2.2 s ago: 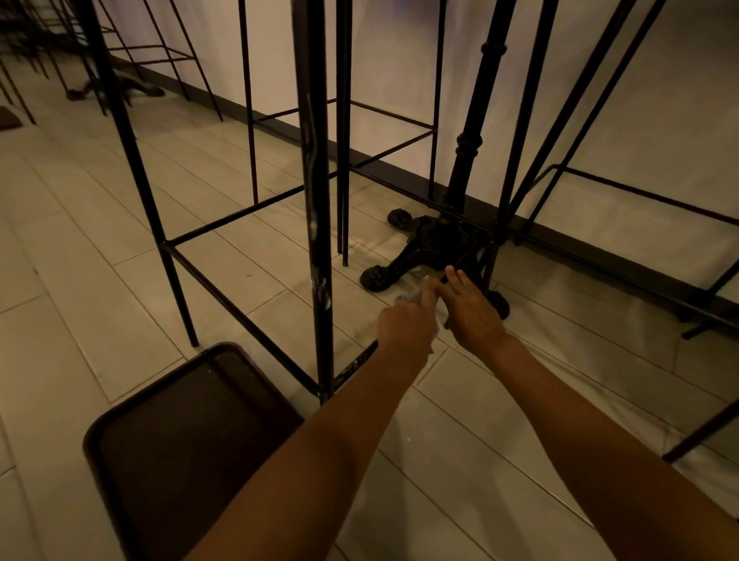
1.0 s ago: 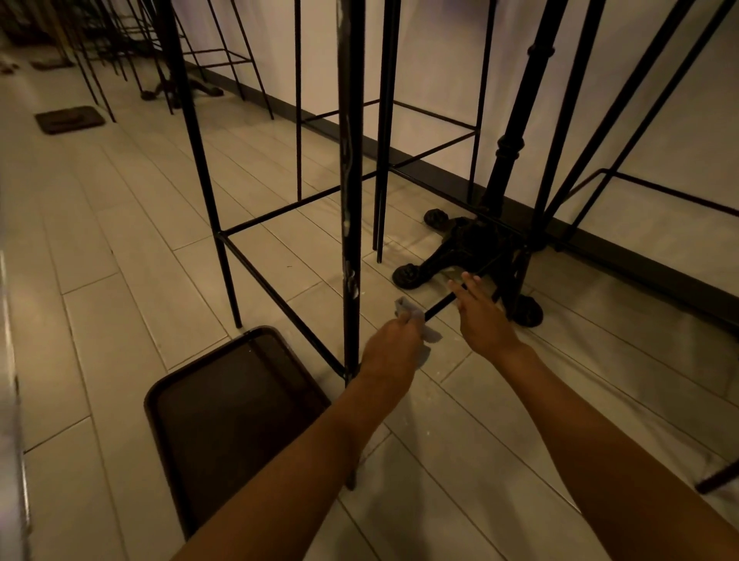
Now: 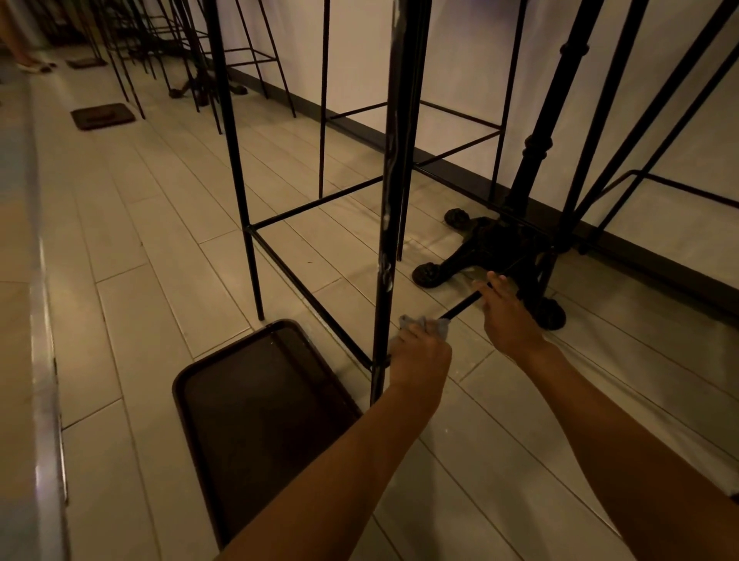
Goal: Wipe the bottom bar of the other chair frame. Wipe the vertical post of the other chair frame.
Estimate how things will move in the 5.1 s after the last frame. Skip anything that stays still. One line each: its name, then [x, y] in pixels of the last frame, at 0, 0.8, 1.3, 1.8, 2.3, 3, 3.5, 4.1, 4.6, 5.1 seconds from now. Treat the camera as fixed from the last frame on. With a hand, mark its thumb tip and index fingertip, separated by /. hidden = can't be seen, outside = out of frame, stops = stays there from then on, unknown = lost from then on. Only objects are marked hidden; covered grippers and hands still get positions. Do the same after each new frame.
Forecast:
gray cleaning cloth: [423, 329] [422, 331] [409, 338] [402, 344] [404, 341] [407, 332] [407, 350] [412, 364] [408, 403] [398, 374]
left hand: [422, 354]/[422, 309] [407, 355]/[404, 313] [409, 372]/[412, 325] [403, 388]/[417, 336] [404, 378]/[421, 333] [410, 380]/[419, 341] [410, 390]/[421, 353] [390, 428]/[401, 408] [383, 427]/[405, 388] [369, 349]/[375, 307]
right hand: [487, 302]/[478, 280] [465, 294]/[476, 277] [459, 296]/[476, 277] [460, 298]/[476, 279] [459, 297]/[474, 279] [461, 302]/[479, 281] [445, 318]/[463, 292] [426, 357]/[423, 341] [408, 383]/[410, 370] [414, 368]/[409, 358]

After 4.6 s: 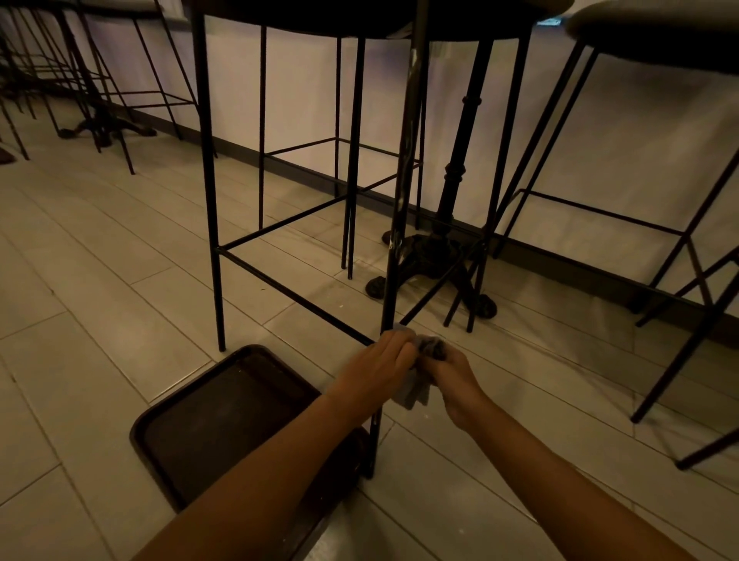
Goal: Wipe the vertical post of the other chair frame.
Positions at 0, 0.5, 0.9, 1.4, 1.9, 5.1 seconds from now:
gray cleaning cloth: [416, 368] [412, 336] [426, 254] [417, 127] [400, 97] hidden
left hand: [397, 396]/[414, 352] [392, 313]/[382, 286] [393, 274]/[393, 245] [400, 278]/[389, 250] [405, 303]/[396, 269] unknown
right hand: [412, 352]/[410, 342] [423, 329]/[420, 319] [440, 243]/[445, 229] [437, 110]/[453, 87] [408, 117]/[444, 83] unknown

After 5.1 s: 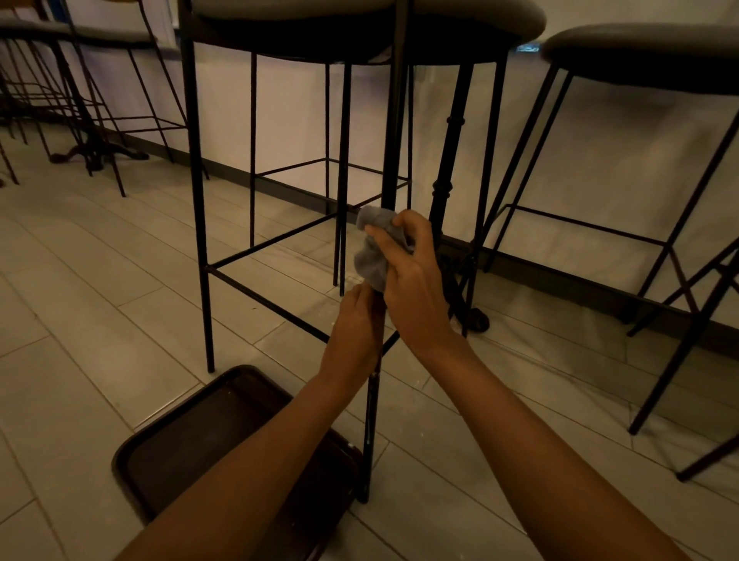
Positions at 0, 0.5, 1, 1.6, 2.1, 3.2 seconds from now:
gray cleaning cloth: hidden [379, 252] [377, 260] [376, 255] [387, 278] [380, 341]

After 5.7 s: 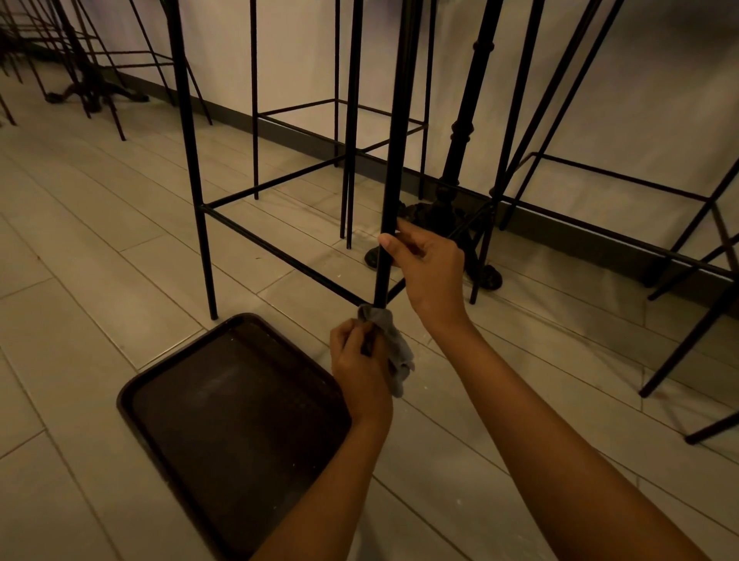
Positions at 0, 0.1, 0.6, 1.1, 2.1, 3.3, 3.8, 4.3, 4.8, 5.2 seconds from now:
gray cleaning cloth: [389, 347] [394, 341] [390, 363] [388, 364] [383, 366] [383, 391] [376, 406] [368, 391] [376, 393] [374, 396]
left hand: [376, 333]/[376, 324] [378, 327]/[373, 318] [370, 350]/[371, 341] [376, 350]/[375, 350] [374, 358]/[363, 341] [375, 381]/[370, 369] [372, 389]/[365, 379] [370, 383]/[353, 379] [380, 353]/[373, 333] [374, 360]/[367, 337]
right hand: [383, 236]/[390, 216] [383, 236]/[391, 218] [386, 236]/[395, 218] [384, 245]/[396, 224] [373, 292]/[380, 277] [374, 294]/[380, 279] [390, 301]/[396, 282] [370, 397]/[376, 393] [362, 373]/[367, 371] [368, 393]/[367, 402]

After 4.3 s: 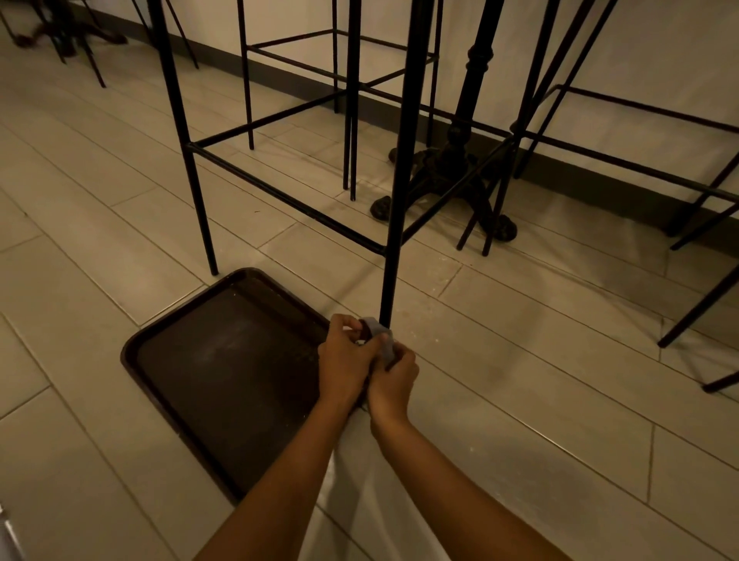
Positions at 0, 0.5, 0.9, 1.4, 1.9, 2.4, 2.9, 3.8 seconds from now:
gray cleaning cloth: [380, 341] [389, 341] [387, 345] [377, 362] [376, 369] [376, 386] [372, 389] [372, 400]
left hand: [382, 332]/[364, 328] [394, 299]/[385, 278] [386, 307]/[378, 283] [387, 311]/[378, 290] [387, 309]/[376, 287] [388, 313]/[376, 287] stops
right hand: [381, 347]/[388, 343] [375, 321]/[380, 319] [380, 342]/[379, 351] [384, 357]/[381, 352] [387, 364]/[382, 364] [390, 375]/[383, 383] [388, 389]/[384, 387] [390, 392]/[384, 392]

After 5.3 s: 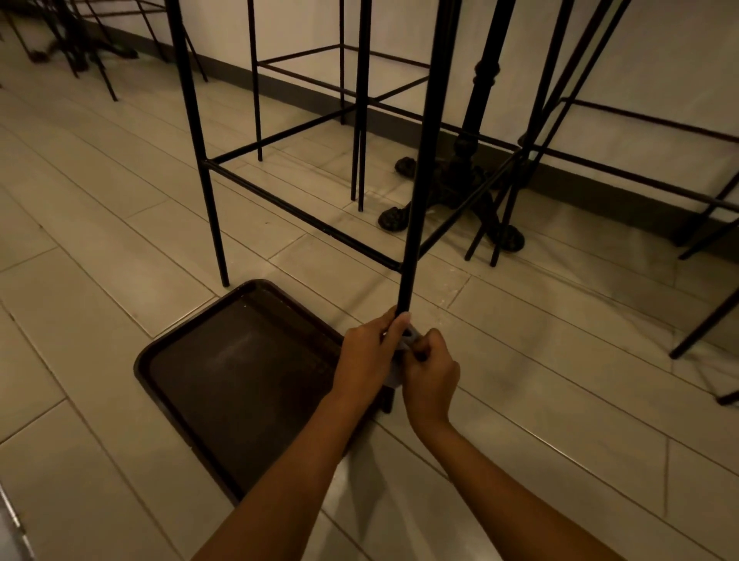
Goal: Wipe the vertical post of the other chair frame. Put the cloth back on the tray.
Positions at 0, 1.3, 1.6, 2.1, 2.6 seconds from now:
gray cleaning cloth: [403, 353] [357, 358] [325, 342] [277, 336] [261, 342]
left hand: [406, 315]/[408, 312] [339, 329]/[338, 334] [309, 306]/[312, 313] [264, 301]/[269, 306] [248, 327]/[258, 341]
right hand: [408, 344]/[414, 358] [399, 337]/[368, 340] [387, 313]/[334, 315] [294, 335]/[300, 320] [268, 338]/[277, 318]

